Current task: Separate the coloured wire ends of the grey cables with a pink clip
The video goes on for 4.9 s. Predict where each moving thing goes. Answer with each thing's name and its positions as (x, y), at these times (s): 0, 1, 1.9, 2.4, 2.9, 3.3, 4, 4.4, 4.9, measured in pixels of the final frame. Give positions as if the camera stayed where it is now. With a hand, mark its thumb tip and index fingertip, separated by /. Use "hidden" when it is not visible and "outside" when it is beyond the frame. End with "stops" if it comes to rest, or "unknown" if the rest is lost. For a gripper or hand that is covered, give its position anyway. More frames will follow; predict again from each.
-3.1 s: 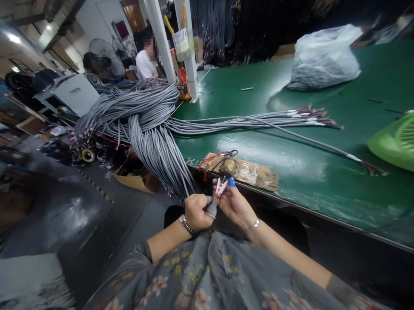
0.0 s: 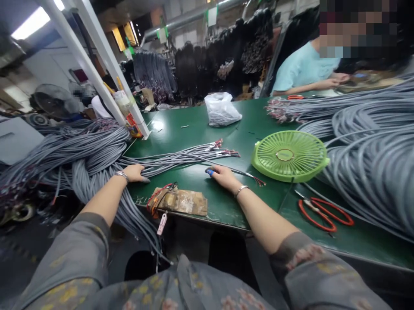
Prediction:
bunch of grey cables with white sleeves: (197, 153) (194, 170) (217, 182) outside hidden outside (135, 267) (160, 277) outside
left hand: (149, 181)/(143, 175) (164, 180)/(166, 178) (194, 183)/(194, 179) (65, 137)/(63, 149) outside outside (146, 267)/(153, 275) unknown
right hand: (207, 171)/(205, 173) (208, 174)/(207, 176) (207, 172)/(207, 174) (211, 171)/(209, 168) (213, 177)/(211, 177) (213, 176)/(209, 175) (207, 183)/(206, 181) (174, 277)/(172, 270) (190, 263)/(194, 261)

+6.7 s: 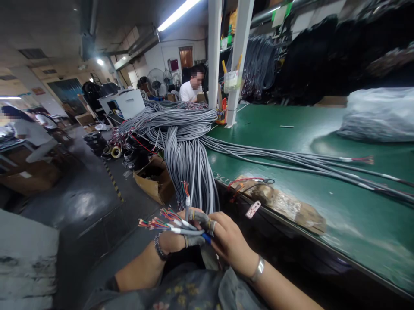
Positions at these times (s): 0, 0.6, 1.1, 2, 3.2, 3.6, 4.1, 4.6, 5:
bunch of grey cables with white sleeves: (184, 227) (205, 215) (219, 224) (223, 223) (219, 223) (223, 224) (223, 225) (223, 224) (221, 223)
left hand: (208, 242)/(206, 222) (222, 219)/(228, 214) (243, 231)/(232, 244) (245, 231)/(237, 244) (241, 227)/(234, 241) (248, 230)/(236, 243) (246, 228)/(236, 243) (246, 228)/(235, 243) (242, 225)/(235, 241)
right hand: (209, 232)/(199, 226) (224, 238)/(211, 231) (228, 240)/(225, 248) (245, 227)/(245, 235) (264, 220)/(247, 224) (260, 222)/(243, 225) (245, 227)/(243, 232) (245, 224)/(241, 225) (246, 225)/(245, 231)

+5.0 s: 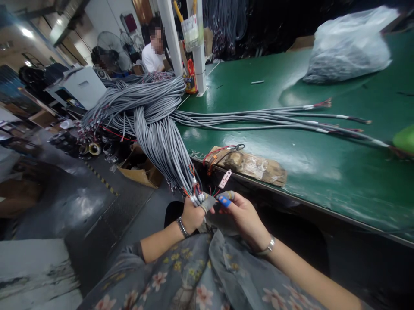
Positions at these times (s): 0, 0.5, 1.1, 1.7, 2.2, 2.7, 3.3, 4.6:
bunch of grey cables with white sleeves: (199, 200) (201, 194) (205, 191) (201, 195) stops
left hand: (216, 197)/(213, 211) (220, 198)/(214, 209) (225, 195)/(216, 206) (218, 197)/(215, 211) (220, 193)/(218, 209) (215, 191)/(216, 209) stops
right hand: (219, 197)/(220, 201) (226, 175)/(220, 183) (227, 169)/(221, 177) (231, 175)/(220, 178) stops

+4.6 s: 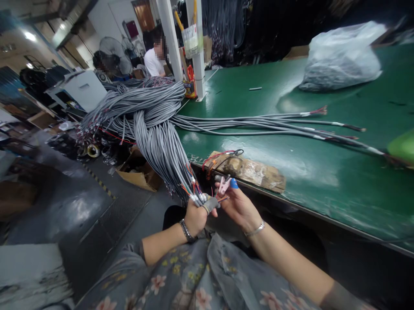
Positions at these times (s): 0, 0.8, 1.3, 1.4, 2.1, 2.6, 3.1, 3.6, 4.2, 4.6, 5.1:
left hand: (216, 196)/(216, 213) (226, 211)/(217, 222) (217, 202)/(215, 216) (218, 202)/(216, 216) (223, 199)/(219, 213) (221, 202)/(217, 218) (221, 201)/(218, 217) (217, 196)/(217, 212) (220, 197)/(217, 213) (216, 199)/(215, 213) (220, 196)/(219, 212)
right hand: (229, 178)/(220, 181) (216, 202)/(215, 205) (229, 191)/(220, 198) (231, 184)/(218, 192) (229, 178)/(220, 186) (226, 194)/(219, 201) (219, 199)/(220, 205) (231, 180)/(220, 188) (230, 175)/(220, 181) (229, 179)/(220, 181) (229, 180)/(218, 184)

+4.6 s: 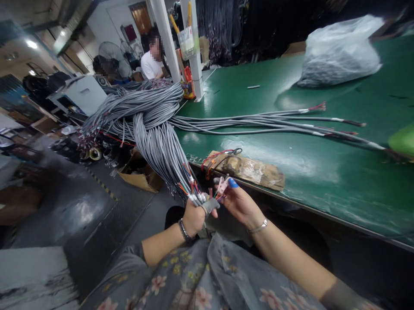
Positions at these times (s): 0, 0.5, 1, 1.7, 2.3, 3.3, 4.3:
left hand: (216, 198)/(215, 212) (219, 195)/(219, 211) (216, 199)/(215, 214) (222, 206)/(216, 218) (219, 200)/(216, 216) stops
right hand: (228, 178)/(219, 181) (228, 180)/(217, 184) (233, 178)/(220, 183) (215, 200)/(216, 204) (218, 199)/(219, 203) (232, 173)/(219, 181) (227, 175)/(219, 179)

